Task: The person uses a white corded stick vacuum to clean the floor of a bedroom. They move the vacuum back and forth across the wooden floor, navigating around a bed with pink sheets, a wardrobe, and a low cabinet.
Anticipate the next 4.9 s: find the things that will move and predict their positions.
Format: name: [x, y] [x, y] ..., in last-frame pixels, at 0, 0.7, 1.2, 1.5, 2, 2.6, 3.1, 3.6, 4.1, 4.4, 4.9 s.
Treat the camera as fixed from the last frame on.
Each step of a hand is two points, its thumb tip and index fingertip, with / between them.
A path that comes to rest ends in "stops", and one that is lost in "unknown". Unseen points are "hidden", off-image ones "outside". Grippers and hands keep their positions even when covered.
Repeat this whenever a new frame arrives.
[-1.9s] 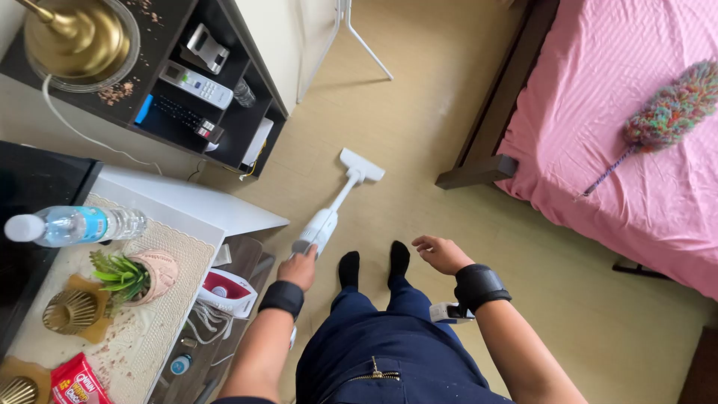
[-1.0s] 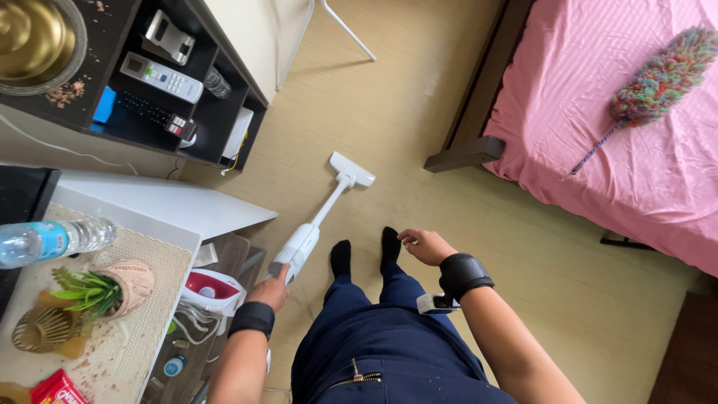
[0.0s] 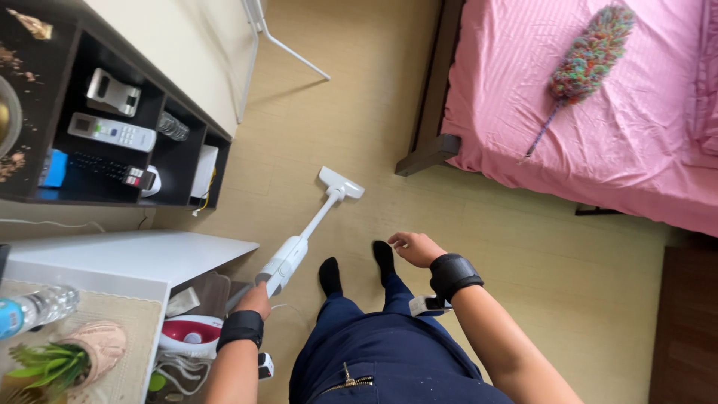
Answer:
white corded stick vacuum: [294, 249] [348, 248] [328, 272] [315, 252] [271, 266] [254, 262] [282, 264] [282, 265] [391, 228] [396, 241] [435, 269]
left hand: [265, 300]/[264, 286] [344, 293]/[333, 274] [315, 322]/[304, 301] [310, 297]/[298, 271] [255, 333]/[248, 299] [222, 316]/[220, 304] [250, 320]/[255, 300] [231, 311]/[240, 289] [366, 272]/[379, 251] [364, 282]/[378, 269] [420, 320]/[424, 302]
right hand: [398, 248]/[390, 241] [454, 254]/[442, 249] [453, 264]/[443, 255] [430, 276]/[421, 269] [379, 277]/[370, 270] [382, 283]/[375, 274] [386, 288]/[379, 279] [416, 282]/[409, 273] [460, 297]/[452, 286] [497, 295]/[487, 285] [560, 316]/[549, 307]

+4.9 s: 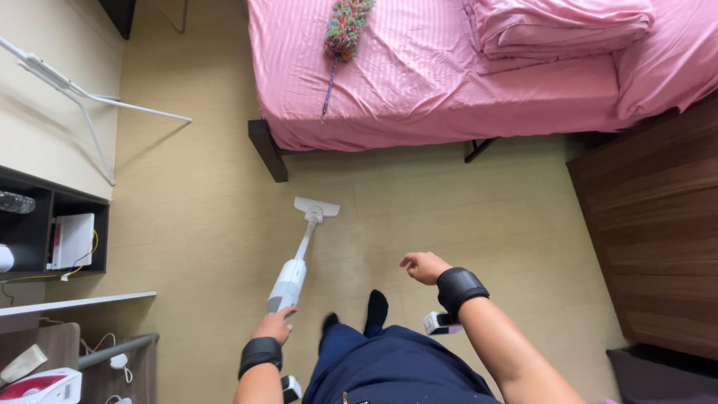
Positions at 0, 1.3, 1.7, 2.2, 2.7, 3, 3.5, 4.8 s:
white corded stick vacuum: [293, 272] [334, 295] [356, 221] [422, 209] [431, 285] [423, 314] [425, 264] [505, 262]
left hand: [290, 328]/[294, 309] [321, 354]/[316, 340] [355, 264]/[346, 243] [431, 252]/[416, 231] [440, 344]/[423, 320] [420, 363]/[416, 341] [423, 312]/[411, 289] [516, 315]/[495, 299]
right hand: [410, 268]/[402, 264] [443, 241]/[433, 239] [465, 195]/[455, 195] [520, 186]/[508, 188] [518, 204]/[506, 163] [525, 218]/[518, 175] [562, 219]/[558, 184] [646, 221]/[628, 215]

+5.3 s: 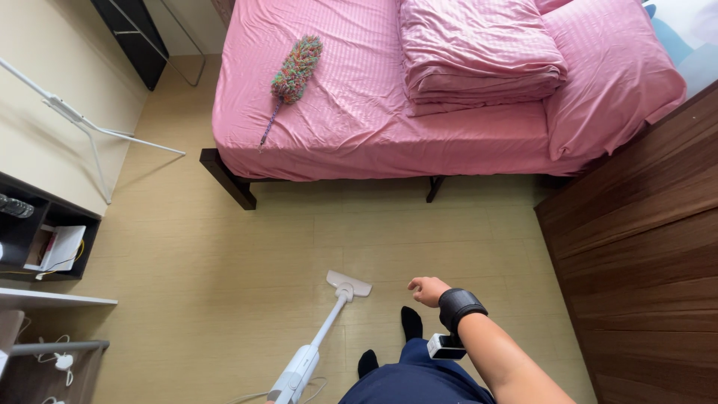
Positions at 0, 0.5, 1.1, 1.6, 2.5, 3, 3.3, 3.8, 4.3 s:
white corded stick vacuum: [317, 316] [305, 323] [329, 246] [345, 225] [303, 328] [293, 336] [291, 336] [339, 279] [382, 225]
right hand: [417, 295]/[410, 287] [423, 275]/[417, 269] [436, 254]/[430, 250] [441, 256]/[436, 252] [368, 315]/[359, 291] [358, 320]/[349, 297] [374, 311]/[359, 291] [437, 287]/[426, 274] [492, 282]/[483, 273]

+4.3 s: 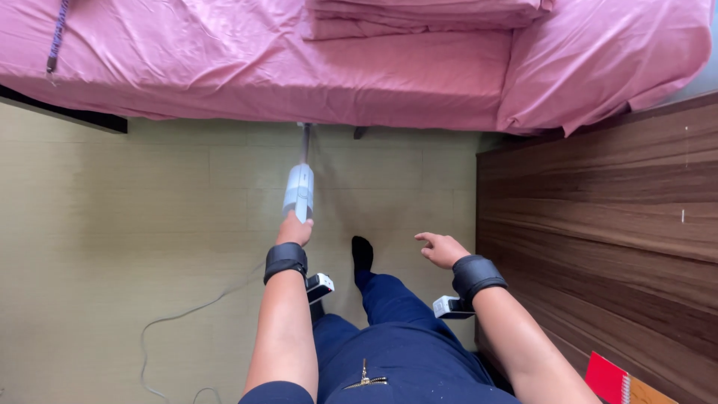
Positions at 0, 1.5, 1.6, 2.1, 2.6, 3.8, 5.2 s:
white corded stick vacuum: [301, 180] [329, 230] [350, 215] [386, 198] [298, 275] [338, 247] [428, 193]
left hand: [310, 221]/[296, 216] [305, 272]/[294, 258] [332, 256]/[322, 241] [377, 239]/[366, 218] [266, 322]/[264, 305] [309, 288]/[301, 269] [418, 228]/[400, 216]
right hand: [424, 251]/[417, 237] [443, 265]/[437, 252] [457, 266]/[451, 253] [487, 263]/[483, 245] [400, 237]/[404, 187] [484, 242]/[496, 194] [516, 217]/[518, 183]

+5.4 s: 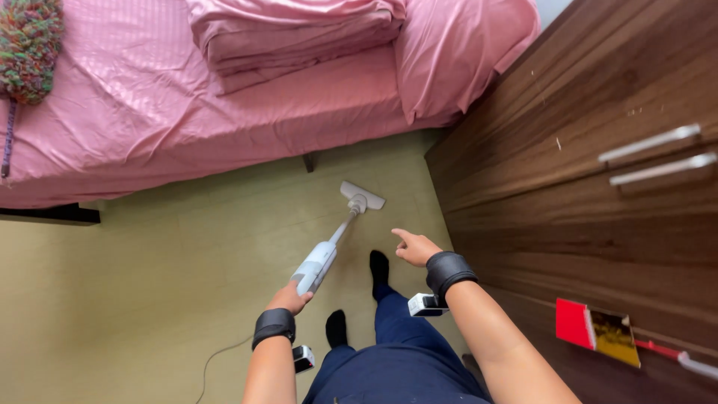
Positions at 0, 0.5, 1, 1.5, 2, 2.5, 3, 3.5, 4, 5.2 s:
white corded stick vacuum: [323, 254] [285, 314] [316, 262] [342, 210] [326, 238] [255, 306] [288, 279] [360, 246] [318, 263] [299, 222]
left hand: [312, 293]/[297, 282] [258, 367]/[244, 356] [300, 302]/[288, 293] [338, 245]/[327, 242] [311, 278]/[295, 267] [202, 365]/[204, 347] [237, 321]/[241, 307] [334, 287]/[329, 270] [278, 298]/[269, 290] [271, 247]/[256, 250]
right hand: [399, 252]/[393, 229] [398, 281]/[393, 266] [406, 284]/[403, 271] [416, 286]/[414, 271] [415, 287]/[412, 274] [406, 294]/[402, 281] [413, 303]/[411, 291] [422, 308]/[420, 295] [422, 305]/[420, 293] [424, 281]/[422, 268]

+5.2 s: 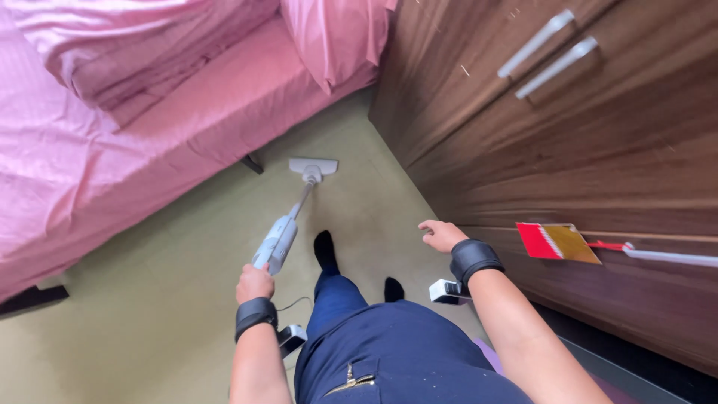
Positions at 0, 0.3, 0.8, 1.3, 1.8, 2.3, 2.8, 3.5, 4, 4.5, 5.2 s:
white corded stick vacuum: [284, 229] [277, 199] [294, 215] [326, 213] [377, 210] [404, 219] [420, 226] [379, 213] [352, 260] [341, 278] [451, 264]
left hand: [266, 264]/[253, 272] [268, 229]/[255, 236] [304, 267]/[305, 260] [358, 259]/[357, 257] [355, 289]/[352, 281] [303, 335]/[301, 328] [328, 313]/[327, 303] [313, 318]/[311, 311] [275, 361]/[272, 353] [234, 399]/[234, 392] [296, 340]/[293, 333]
right hand: [425, 237]/[420, 226] [403, 231]/[399, 219] [333, 230]/[336, 228] [352, 229]/[365, 248] [405, 236]/[413, 221] [437, 242]/[448, 238] [457, 246]/[468, 241] [410, 250]/[411, 231] [397, 290]/[394, 273] [383, 296]/[386, 276] [494, 301]/[502, 291]

